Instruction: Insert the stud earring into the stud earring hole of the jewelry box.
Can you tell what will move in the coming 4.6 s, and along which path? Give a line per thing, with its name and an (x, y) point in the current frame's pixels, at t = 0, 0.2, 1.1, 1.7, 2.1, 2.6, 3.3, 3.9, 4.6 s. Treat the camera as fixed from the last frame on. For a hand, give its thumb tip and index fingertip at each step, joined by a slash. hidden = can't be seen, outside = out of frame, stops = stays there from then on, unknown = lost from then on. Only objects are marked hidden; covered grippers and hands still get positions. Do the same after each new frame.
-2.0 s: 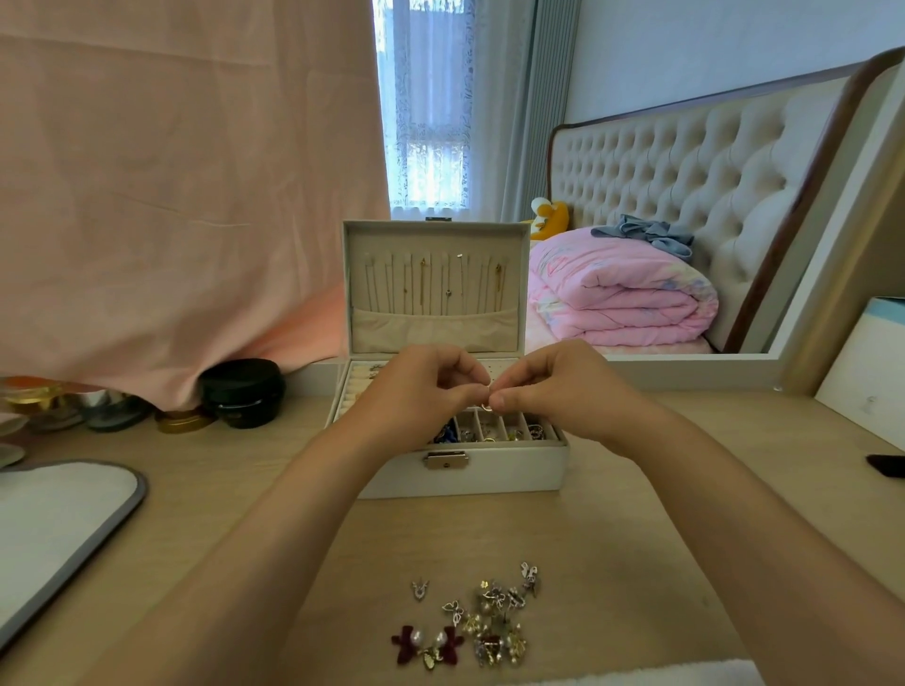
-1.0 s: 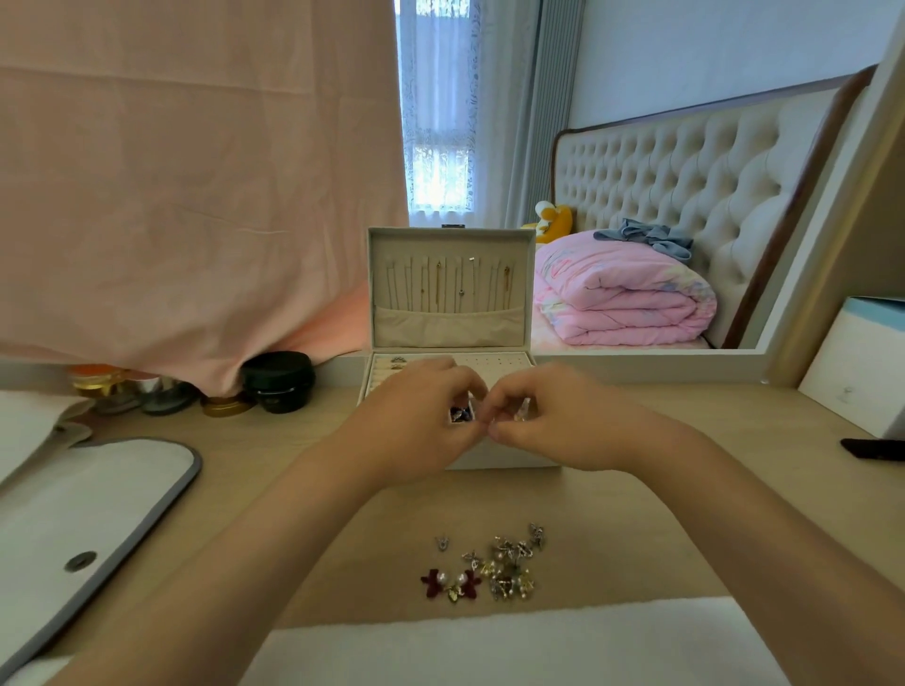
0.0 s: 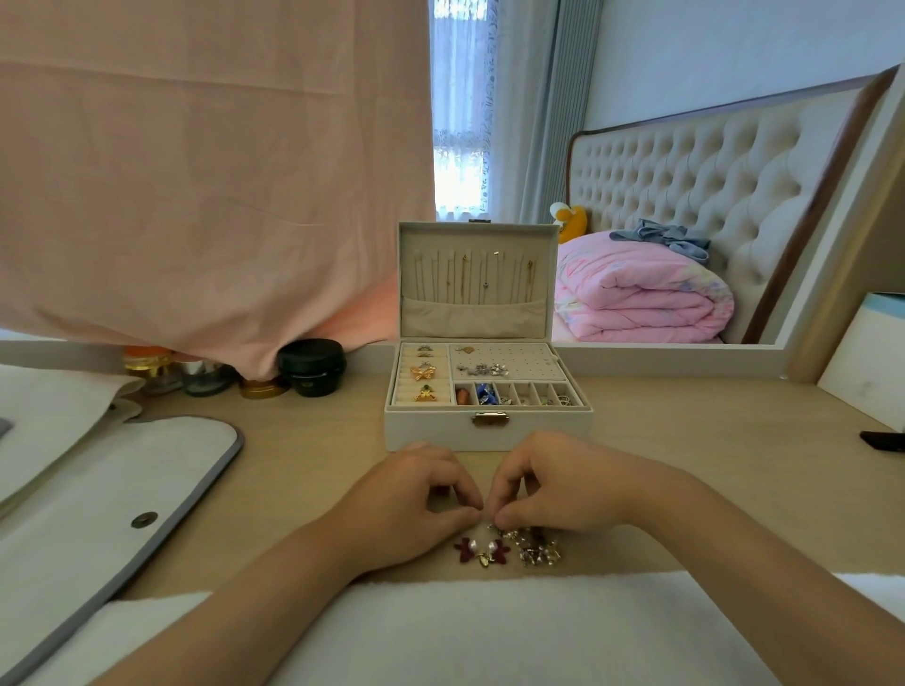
silver stud earring: (476, 503) (476, 501) (476, 440) (499, 333) hidden hidden hidden (509, 320) (531, 356)
silver stud earring: (491, 522) (491, 505) (481, 435) (505, 333) (502, 312) (503, 314) (519, 362) stops
left hand: (487, 512)/(487, 506) (480, 500)/(485, 499) (481, 446)/(486, 443) (501, 336)/(506, 329) (503, 313)/(508, 311) (502, 315)/(505, 319) (498, 326)/(496, 328) (510, 312)/(508, 317) (514, 353)/(521, 350)
right hand: (491, 516)/(481, 517) (491, 501)/(489, 504) (486, 435)/(480, 438) (509, 330)/(508, 328) (503, 303)/(501, 306) (500, 322)/(502, 304) (521, 353)/(519, 355) (516, 333)/(511, 319) (531, 356)/(530, 354)

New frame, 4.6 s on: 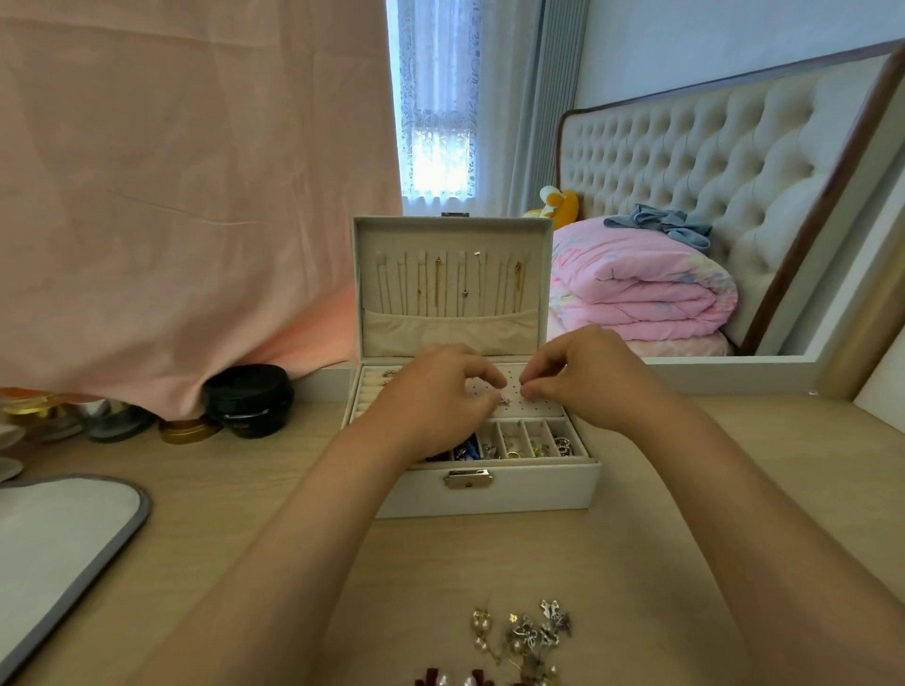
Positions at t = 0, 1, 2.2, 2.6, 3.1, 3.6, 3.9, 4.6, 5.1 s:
ornate silver stud earring: (552, 610) (552, 610) hidden (549, 591) (541, 587) (534, 547) (544, 535) (534, 459) (535, 340)
ornate silver stud earring: (523, 629) (523, 629) (523, 629) (515, 628) (516, 621) (520, 568) (522, 537) (527, 468) (530, 343)
left hand: (499, 387)/(508, 380) (505, 407)/(512, 388) (486, 603)/(498, 596) (512, 621)/(515, 619) (517, 628)/(534, 611) (515, 637)/(518, 618) (508, 576)/(511, 571) (532, 472)/(529, 471) (536, 346)/(539, 334)
right hand: (521, 388)/(519, 386) (535, 388)/(514, 393) (538, 576)/(520, 579) (567, 592)/(533, 584) (545, 600)/(525, 590) (537, 550)/(536, 554) (535, 556)/(524, 544) (541, 464)/(536, 454) (532, 342)/(533, 335)

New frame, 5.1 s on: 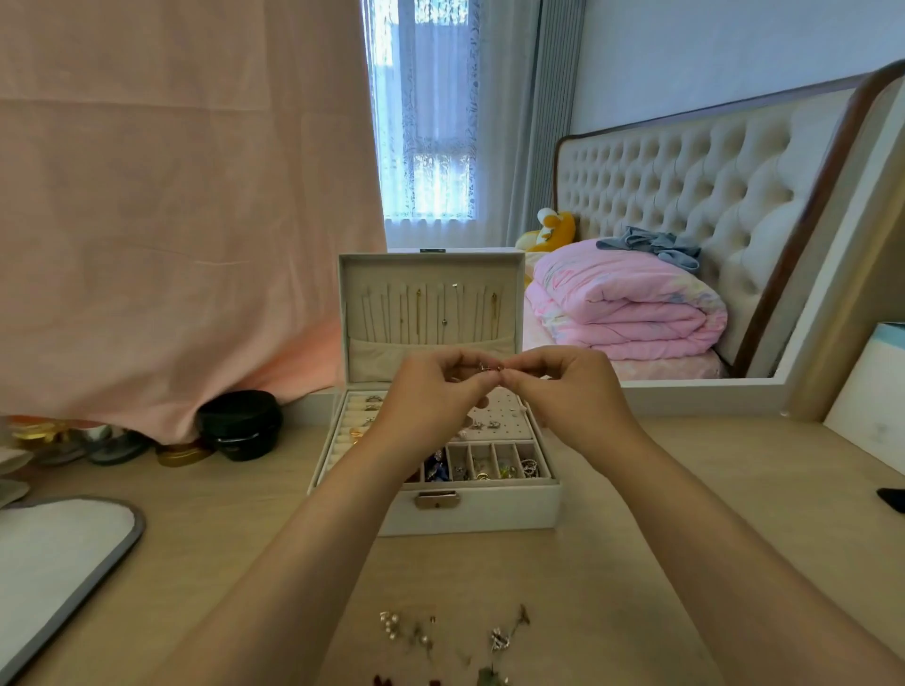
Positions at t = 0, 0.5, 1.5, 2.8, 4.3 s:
ornate silver stud earring: (501, 369) (504, 415) (491, 399) (504, 398) (519, 414)
left hand: (499, 375)/(502, 364) (477, 377)/(488, 367) (495, 403)/(501, 386) (479, 402)/(476, 405) (477, 406)/(483, 406)
right hand: (497, 371)/(498, 364) (507, 413)/(505, 412) (496, 403)/(500, 386) (507, 396)/(505, 391) (520, 409)/(518, 410)

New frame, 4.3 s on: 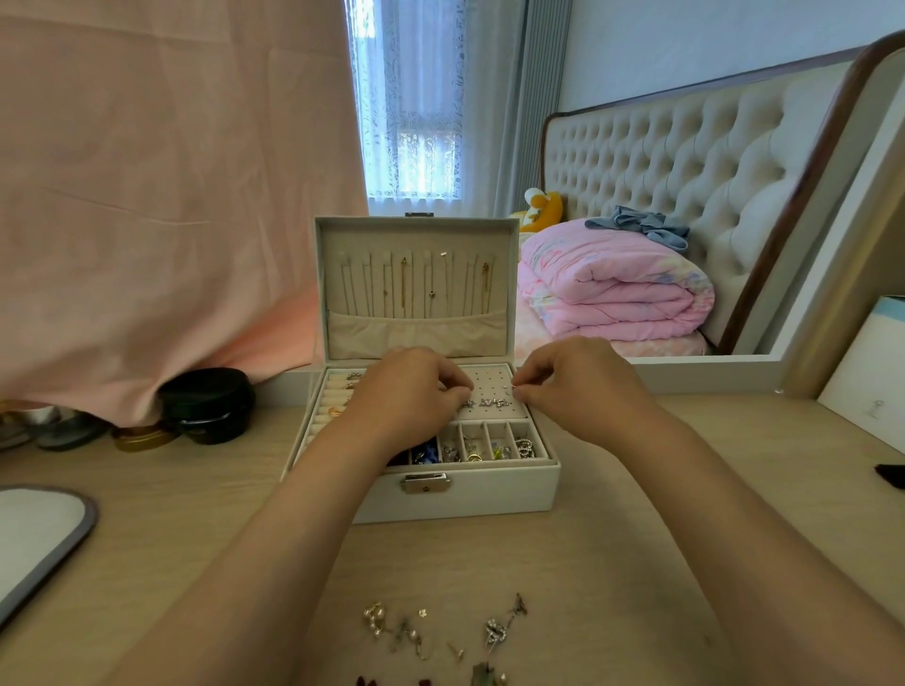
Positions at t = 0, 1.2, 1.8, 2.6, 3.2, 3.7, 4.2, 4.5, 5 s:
ornate silver stud earring: hidden hidden hidden (497, 343) (489, 340) (415, 312) (417, 370) (423, 362) (433, 369)
left hand: (468, 383)/(474, 383) (471, 352)/(475, 354) (482, 350)/(484, 359) (494, 332)/(497, 348) (484, 333)/(498, 337) (407, 298)/(429, 303) (392, 373)/(413, 368) (397, 372)/(414, 361) (408, 376)/(416, 357)
right hand: (514, 386)/(512, 386) (506, 395)/(497, 396) (509, 387)/(496, 389) (488, 355)/(489, 341) (488, 341)/(486, 331) (419, 311)/(417, 307) (418, 364)/(419, 364) (425, 357)/(426, 361) (434, 368)/(435, 369)

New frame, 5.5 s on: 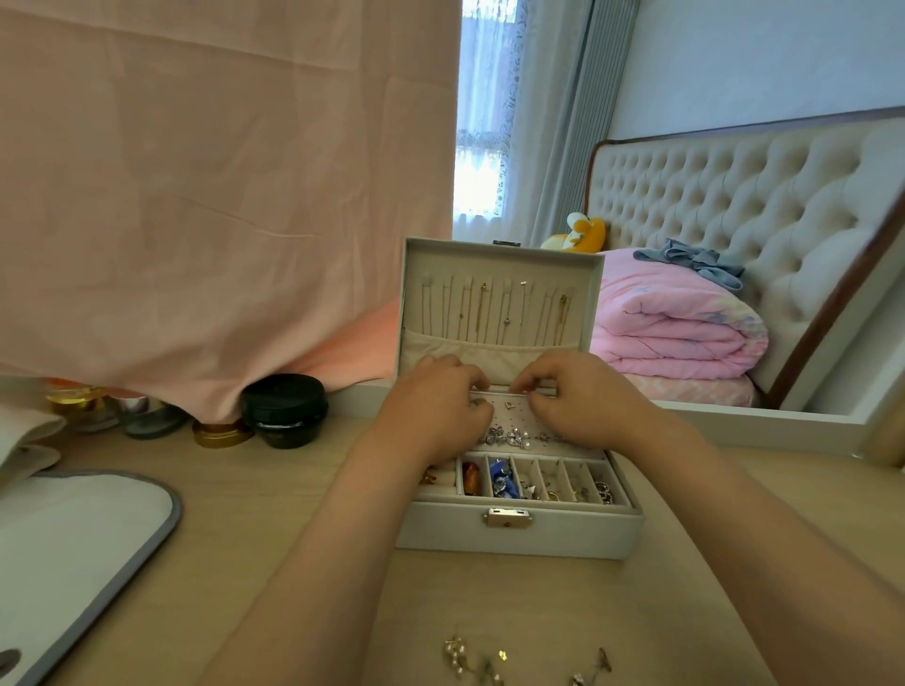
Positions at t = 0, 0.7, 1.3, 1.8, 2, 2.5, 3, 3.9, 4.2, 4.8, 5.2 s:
gold pearl earring: (454, 651) (454, 651) (459, 648) (453, 595) (452, 602) (500, 534) (526, 380) (551, 376) (559, 374) (556, 362) (534, 392)
gold pearl earring: (486, 673) (486, 673) (496, 671) outside outside (524, 534) (555, 407) (550, 402) hidden hidden hidden
left hand: (490, 398)/(490, 374) (503, 568)/(516, 568) (465, 656)/(480, 639) (453, 599)/(474, 592) (463, 618)/(471, 610) (515, 546)/(532, 534) (550, 378)/(554, 385) (545, 375)/(543, 371) (559, 362)/(545, 369) (535, 369)/(536, 358) (514, 409)/(518, 390)
right hand: (530, 394)/(507, 392) (538, 594)/(512, 583) (509, 657)/(493, 649) (487, 667)/(465, 655) (484, 674)/(472, 663) (531, 523)/(525, 525) (560, 411)/(556, 391) (555, 419)/(542, 395) (541, 391)/(550, 370) (560, 362)/(555, 354) (540, 388)/(533, 389)

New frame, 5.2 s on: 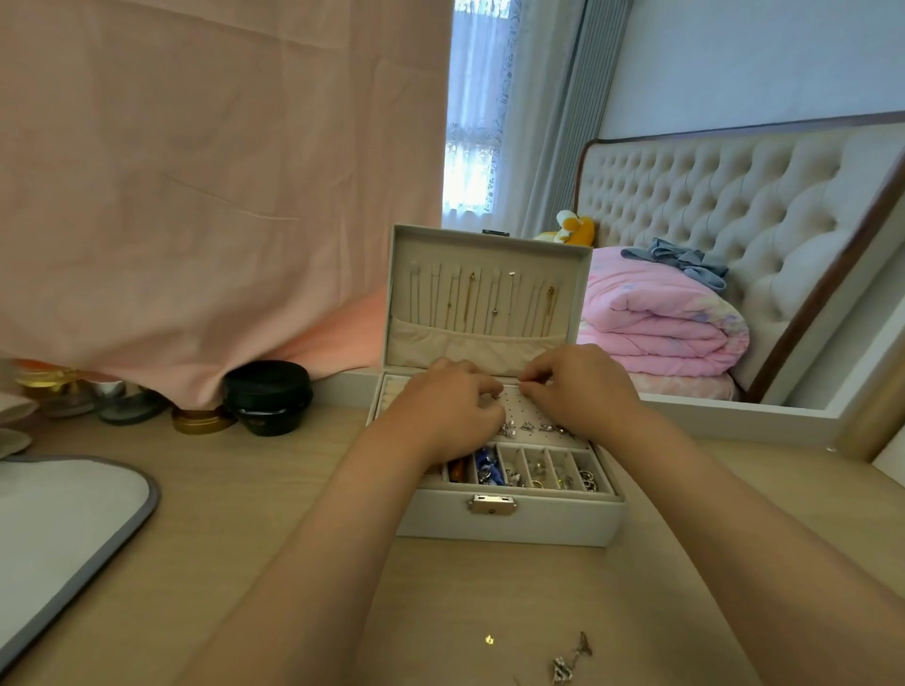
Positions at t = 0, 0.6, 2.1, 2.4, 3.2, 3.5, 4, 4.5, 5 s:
gold pearl earring: (519, 382) (510, 389) (534, 408) (534, 408) (534, 408) (534, 408) (534, 408) hidden hidden
tiny gold stud earring: (489, 639) (489, 639) hidden (490, 638) (505, 588) (501, 582) (554, 463) (549, 361) (528, 374)
tiny gold stud earring: hidden hidden hidden (514, 664) (511, 577) (506, 573) (556, 457) (559, 394) (547, 406)
left hand: (499, 398)/(503, 380) (509, 409)/(503, 381) (499, 638)/(509, 617) (498, 648)/(508, 630) (517, 611)/(522, 600) (514, 601)/(521, 600) (564, 473)/(566, 478) (552, 360)/(554, 361) (533, 372)/(535, 373)
right hand: (525, 378)/(519, 380) (521, 384)/(508, 383) (535, 655)/(513, 651) outside/(507, 678) (521, 594)/(514, 609) (516, 593)/(513, 595) (570, 469)/(573, 469) (564, 391)/(559, 394) (550, 400)/(545, 403)

